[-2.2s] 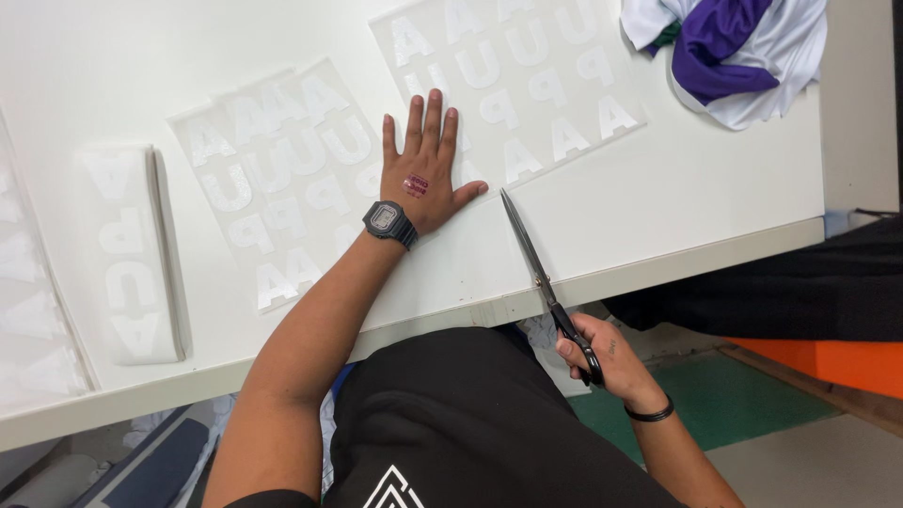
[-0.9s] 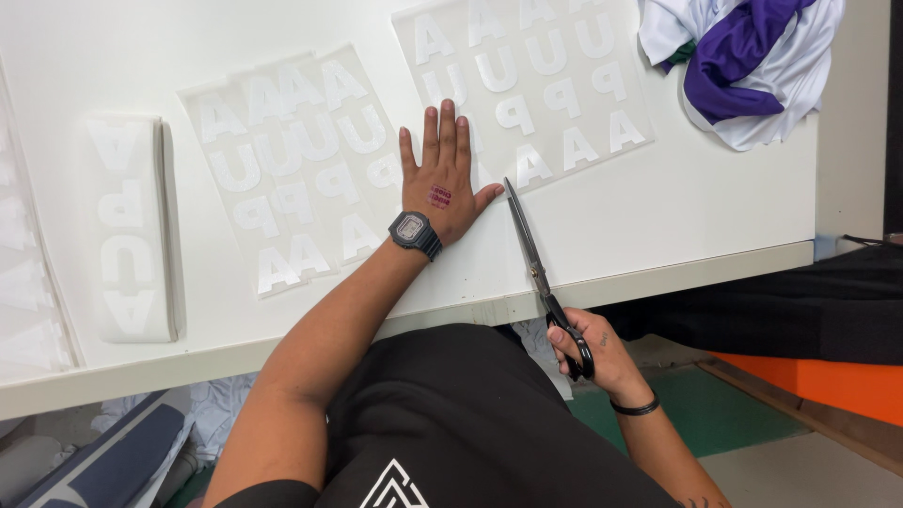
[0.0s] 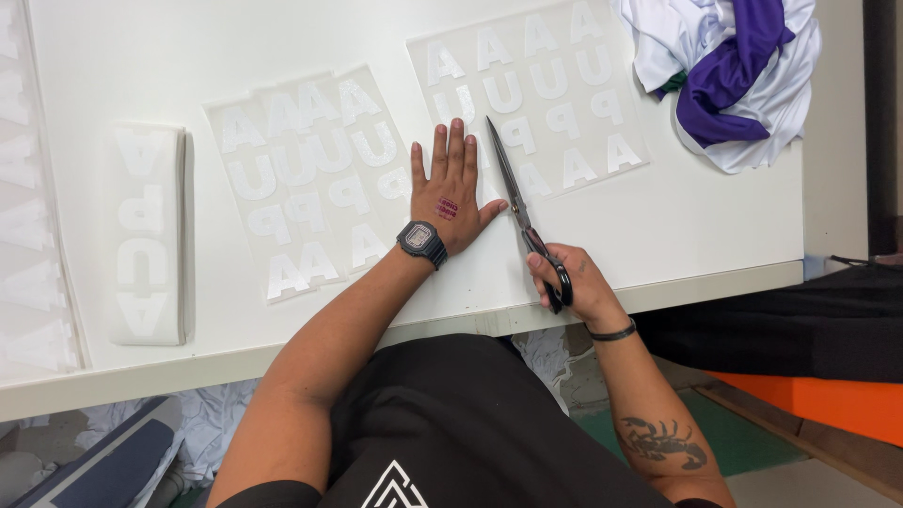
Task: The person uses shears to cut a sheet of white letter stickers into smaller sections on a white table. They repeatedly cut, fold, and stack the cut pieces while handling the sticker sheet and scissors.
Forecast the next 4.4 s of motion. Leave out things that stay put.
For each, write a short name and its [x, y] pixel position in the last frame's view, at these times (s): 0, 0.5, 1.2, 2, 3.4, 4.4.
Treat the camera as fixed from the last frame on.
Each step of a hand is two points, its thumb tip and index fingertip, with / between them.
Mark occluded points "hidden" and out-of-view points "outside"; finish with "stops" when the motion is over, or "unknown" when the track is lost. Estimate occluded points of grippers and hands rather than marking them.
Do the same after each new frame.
black-handled shears: [525, 220] [489, 111] [598, 320] [561, 336] [542, 327] [530, 280]
short white letter sticker sheet: [529, 106] [529, 96] [572, 150] [515, 144] [525, 144] [525, 143]
white AUPA letter strip: hidden hidden [489, 71] [403, 103] stops
left hand: [509, 203]/[471, 134] [507, 205]/[470, 132] [528, 161]/[499, 90] [491, 200]/[461, 132] [506, 230]/[471, 160] [506, 231]/[475, 165]
right hand: [528, 252]/[536, 275] [485, 117]/[491, 156] [617, 375]/[601, 379] [584, 396]/[568, 395] [550, 375]/[553, 387] [529, 315]/[527, 331]

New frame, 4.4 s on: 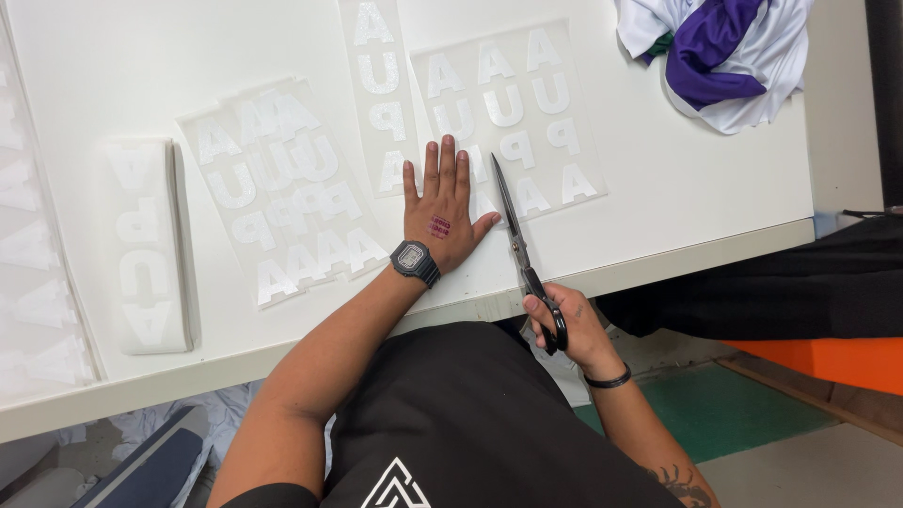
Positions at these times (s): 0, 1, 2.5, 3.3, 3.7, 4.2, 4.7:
black-handled shears: [525, 261] [542, 202] [579, 292] [568, 253] [561, 199] [559, 110] [618, 304]
short white letter sticker sheet: [508, 124] [537, 112] [541, 114] [542, 114] [549, 111] [559, 105] [572, 95]
white AUPA letter strip: hidden [429, 136] [441, 155] stops
white AUPA letter strip: hidden hidden hidden hidden hidden [489, 131] [475, 118]
left hand: [498, 214]/[461, 152] [492, 216]/[451, 153] [549, 198]/[515, 131] [547, 202]/[518, 139] unknown
right hand: [526, 296]/[527, 312] [568, 256]/[552, 267] [584, 339]/[589, 352] [567, 292]/[574, 311] [560, 227]/[566, 254] [570, 131]/[555, 166] [626, 349]/[622, 365]

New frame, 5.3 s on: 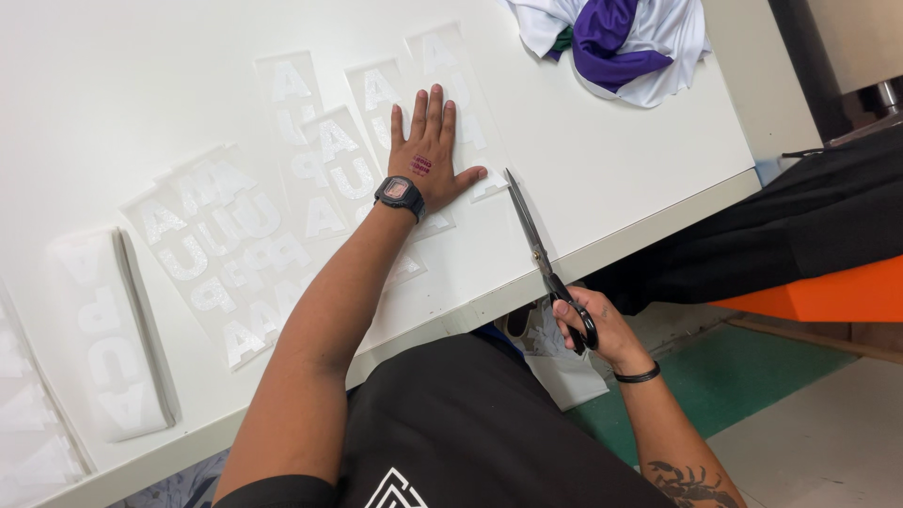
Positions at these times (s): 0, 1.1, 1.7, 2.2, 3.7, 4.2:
black-handled shears: [545, 265] [545, 269] [544, 261] [531, 234] [469, 88] [629, 177]
short white letter sticker sheet: [456, 110] [454, 115] [454, 112] hidden [446, 99] [445, 83]
left hand: [491, 169]/[452, 95] [508, 173]/[468, 109] [508, 178]/[468, 113] unknown
right hand: [554, 299]/[560, 319] [552, 304]/[562, 323] [551, 295]/[559, 312] [537, 264]/[547, 287] [456, 83]/[473, 126] [629, 218]/[618, 231]

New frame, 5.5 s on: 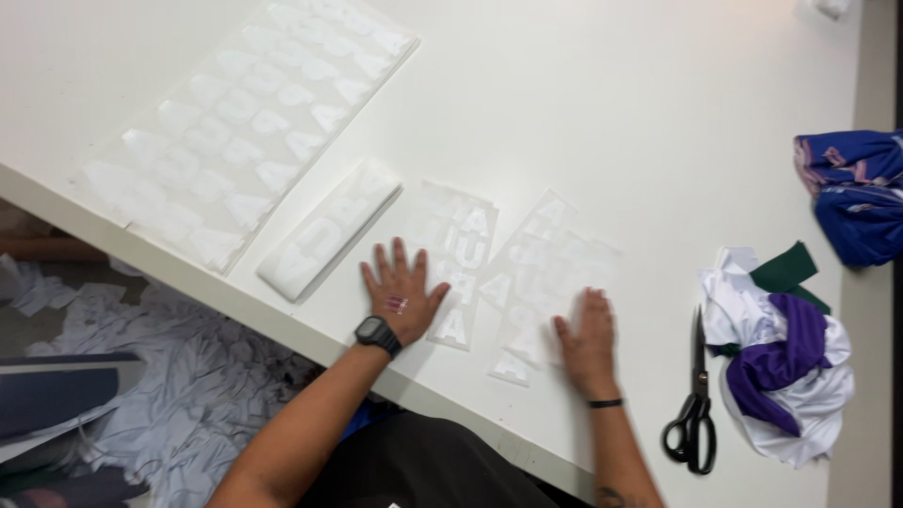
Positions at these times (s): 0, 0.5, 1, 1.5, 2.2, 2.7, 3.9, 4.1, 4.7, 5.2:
bunch of white letter strips: [451, 265] [502, 288] [504, 282] [488, 296] [471, 295] [463, 292] [458, 309] stops
left hand: [446, 287]/[421, 250] [470, 320]/[454, 276] [487, 366]/[479, 295] [479, 372]/[471, 301] [430, 381]/[443, 321] [430, 381]/[439, 304] [400, 365]/[402, 291] [401, 357]/[400, 293] [402, 350]/[398, 313] [411, 351]/[405, 309]
right hand: [550, 309]/[589, 275] [493, 340]/[520, 301] [525, 235]/[548, 193] [506, 251]/[532, 211] [491, 255]/[513, 221] [485, 264]/[501, 211] [523, 298]/[556, 249] [513, 298]/[539, 280] [513, 273]/[535, 280] [504, 274]/[527, 263]

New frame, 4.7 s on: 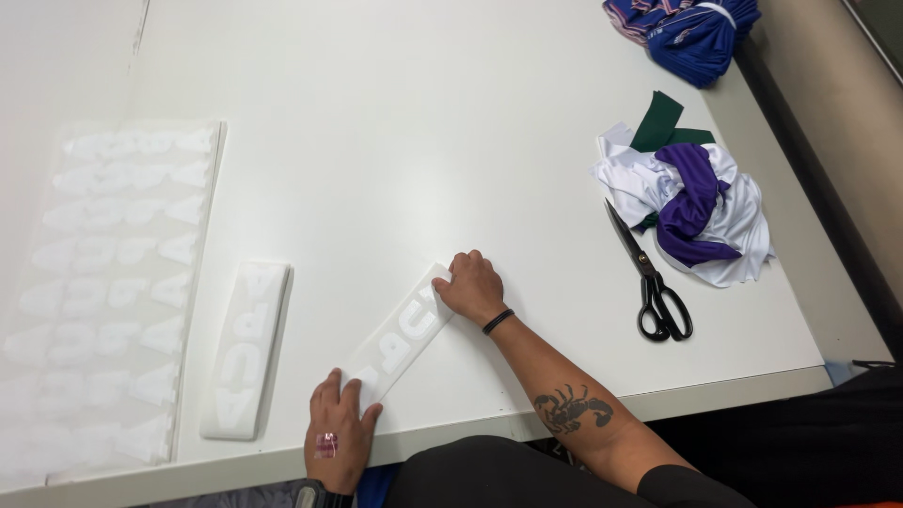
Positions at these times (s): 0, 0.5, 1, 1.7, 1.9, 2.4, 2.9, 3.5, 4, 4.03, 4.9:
bunch of white letter strips: [399, 339] [397, 340] [421, 340] [305, 345] [281, 367] [227, 355] [218, 333] [243, 334] [239, 340] stops
long white letter sticker sheet: [113, 289] [113, 289] [113, 289] [113, 289] [113, 289] [113, 289] [113, 289] [113, 289] [90, 284] [93, 286] [68, 293]
left hand: [377, 409]/[354, 380] [383, 407]/[354, 375] [381, 300]/[427, 282] [285, 371]/[331, 312] [255, 384]/[313, 336] [208, 413]/[187, 392] [234, 401]/[183, 396] [259, 401]/[220, 395] [152, 391]/[99, 382] [143, 392]/[107, 387] [46, 408]/[42, 387]
right hand: [429, 280]/[452, 272] [419, 288]/[435, 264] [444, 397]/[433, 397] [304, 285]/[309, 254] [251, 322]/[263, 317] [178, 294]/[195, 286] [246, 296]/[162, 246] [270, 281]/[213, 271] [197, 246]/[210, 189] [201, 235]/[217, 187] [15, 216]/[27, 226]

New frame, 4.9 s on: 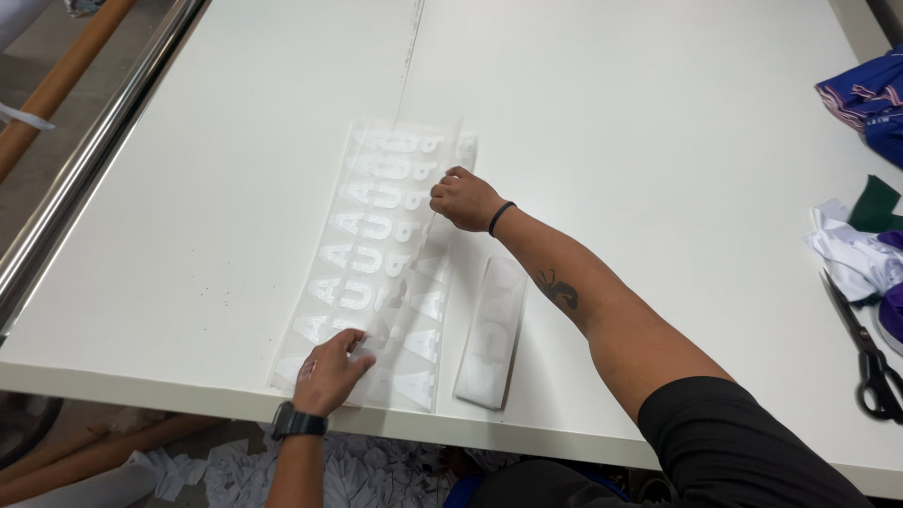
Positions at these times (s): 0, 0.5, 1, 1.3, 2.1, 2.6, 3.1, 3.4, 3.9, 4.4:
black-handled shears: [864, 350] [864, 350] [888, 368] [875, 360] [864, 496] [776, 493] [749, 479] [747, 476] [748, 476] [737, 451]
long white letter sticker sheet: [378, 261] [607, 199] [759, 297] [748, 291] [778, 291] [801, 304] stops
left hand: [370, 353]/[359, 334] [533, 245]/[541, 235] [679, 397]/[660, 354] [664, 374]/[655, 353] [689, 376]/[679, 343] [684, 375]/[669, 338] [690, 380]/[675, 341] [692, 380]/[678, 342] [697, 379]/[669, 332] [697, 379]/[670, 332]
right hand: [428, 198]/[429, 207] [710, 196]/[709, 198] [896, 389]/outside [887, 403]/outside outside outside outside outside outside [759, 485]/outside

